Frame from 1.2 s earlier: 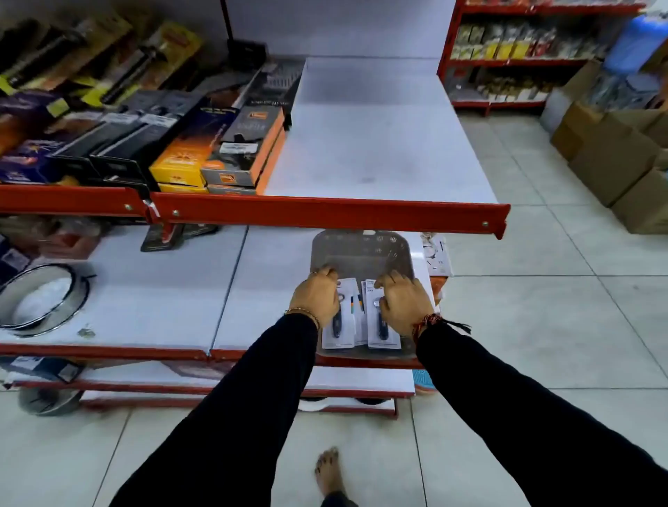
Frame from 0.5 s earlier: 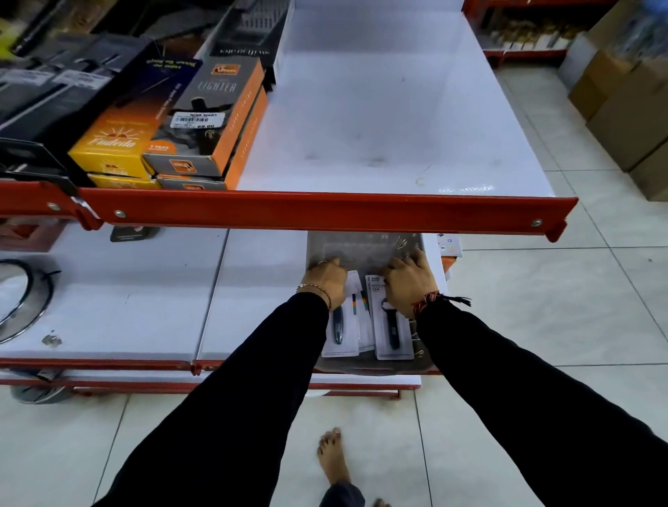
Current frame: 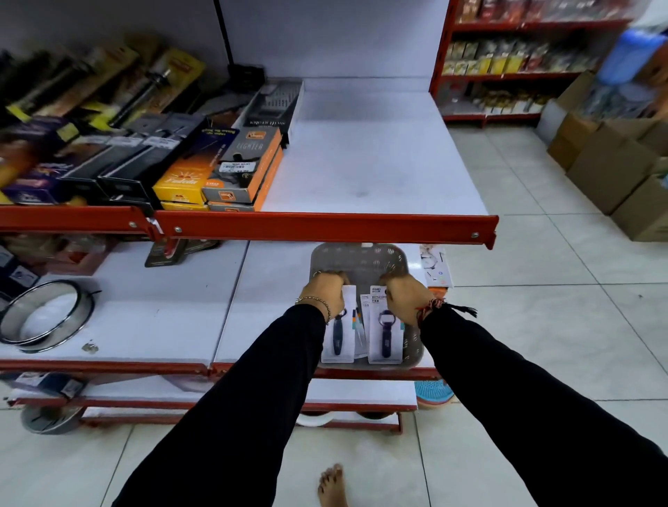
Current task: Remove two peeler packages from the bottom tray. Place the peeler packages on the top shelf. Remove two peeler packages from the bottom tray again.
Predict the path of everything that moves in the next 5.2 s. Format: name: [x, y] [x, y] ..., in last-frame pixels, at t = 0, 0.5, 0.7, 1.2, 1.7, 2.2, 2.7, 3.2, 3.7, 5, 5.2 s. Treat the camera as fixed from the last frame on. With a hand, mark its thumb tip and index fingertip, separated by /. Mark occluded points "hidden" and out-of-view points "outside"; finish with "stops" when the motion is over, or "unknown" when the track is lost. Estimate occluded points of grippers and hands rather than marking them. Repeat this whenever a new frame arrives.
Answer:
black-handled peeler package: [338, 325] [322, 298] [312, 272] [290, 135] [306, 178] [308, 195] [306, 184] stops
black-handled peeler package: [386, 326] [393, 306] [387, 271] [368, 142] [358, 183] [353, 195] stops
white-handled peeler package: hidden [347, 326] [347, 326] [347, 326] [347, 326] [347, 326] [347, 326] [347, 326] [349, 327] [355, 309] [369, 256]
white-handled peeler package: hidden [379, 330] [379, 330] [379, 330] [379, 330] [379, 330] [379, 330] [379, 330] [380, 330] [422, 301] [462, 239]
left hand: [334, 294]/[343, 287] [314, 259]/[325, 238] [298, 208]/[311, 187] [276, 63]/[293, 59] [298, 132]/[312, 134] [315, 154]/[318, 149] [352, 212]/[354, 206] [343, 291]/[350, 282] [344, 304]/[340, 289] [340, 259]/[361, 233] [358, 205]/[377, 170]
right hand: [398, 295]/[382, 287] [403, 261]/[383, 243] [399, 205]/[379, 191] [382, 79]/[374, 75] [360, 138]/[351, 139] [353, 144]/[352, 140] [381, 216]/[380, 217] [384, 299]/[385, 294] [376, 311]/[374, 289] [441, 254]/[425, 234] [490, 175]/[471, 156]

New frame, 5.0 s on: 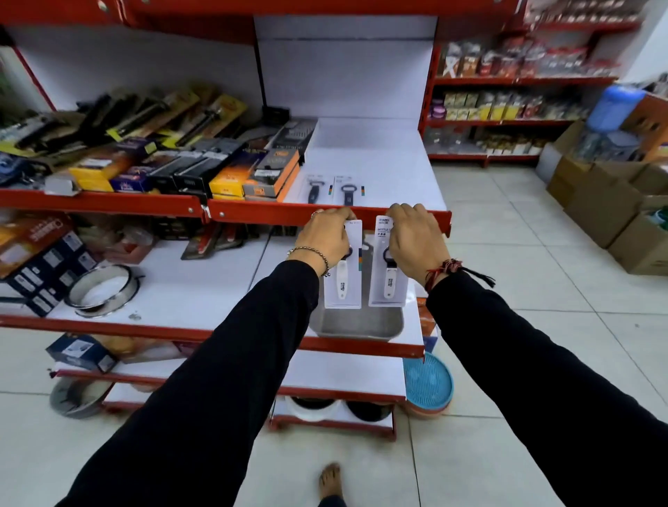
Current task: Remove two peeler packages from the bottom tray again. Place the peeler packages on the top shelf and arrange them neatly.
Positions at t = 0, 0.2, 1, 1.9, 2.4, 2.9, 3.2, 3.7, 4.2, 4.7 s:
white-handled peeler package: [342, 266] [352, 226] [384, 187] [382, 197] stops
white-handled peeler package: [389, 262] [413, 216] [422, 188] [415, 199] hidden hidden hidden [415, 195] stops
left hand: [334, 231]/[350, 217] [346, 193]/[361, 173] [382, 170]/[388, 158] [340, 178]/[345, 167] [312, 190]/[321, 183] [316, 189]/[322, 184] [323, 181]/[331, 172] [391, 195]/[389, 187] [388, 197]/[383, 188] [387, 189]/[384, 178]
right hand: [402, 229]/[393, 218] [429, 175]/[420, 164] [425, 156]/[420, 157] [384, 171]/[381, 157] [353, 202]/[343, 190] [351, 202]/[338, 190] [380, 182]/[368, 170] [422, 201]/[412, 188] [415, 202]/[405, 190] [416, 191]/[410, 180]

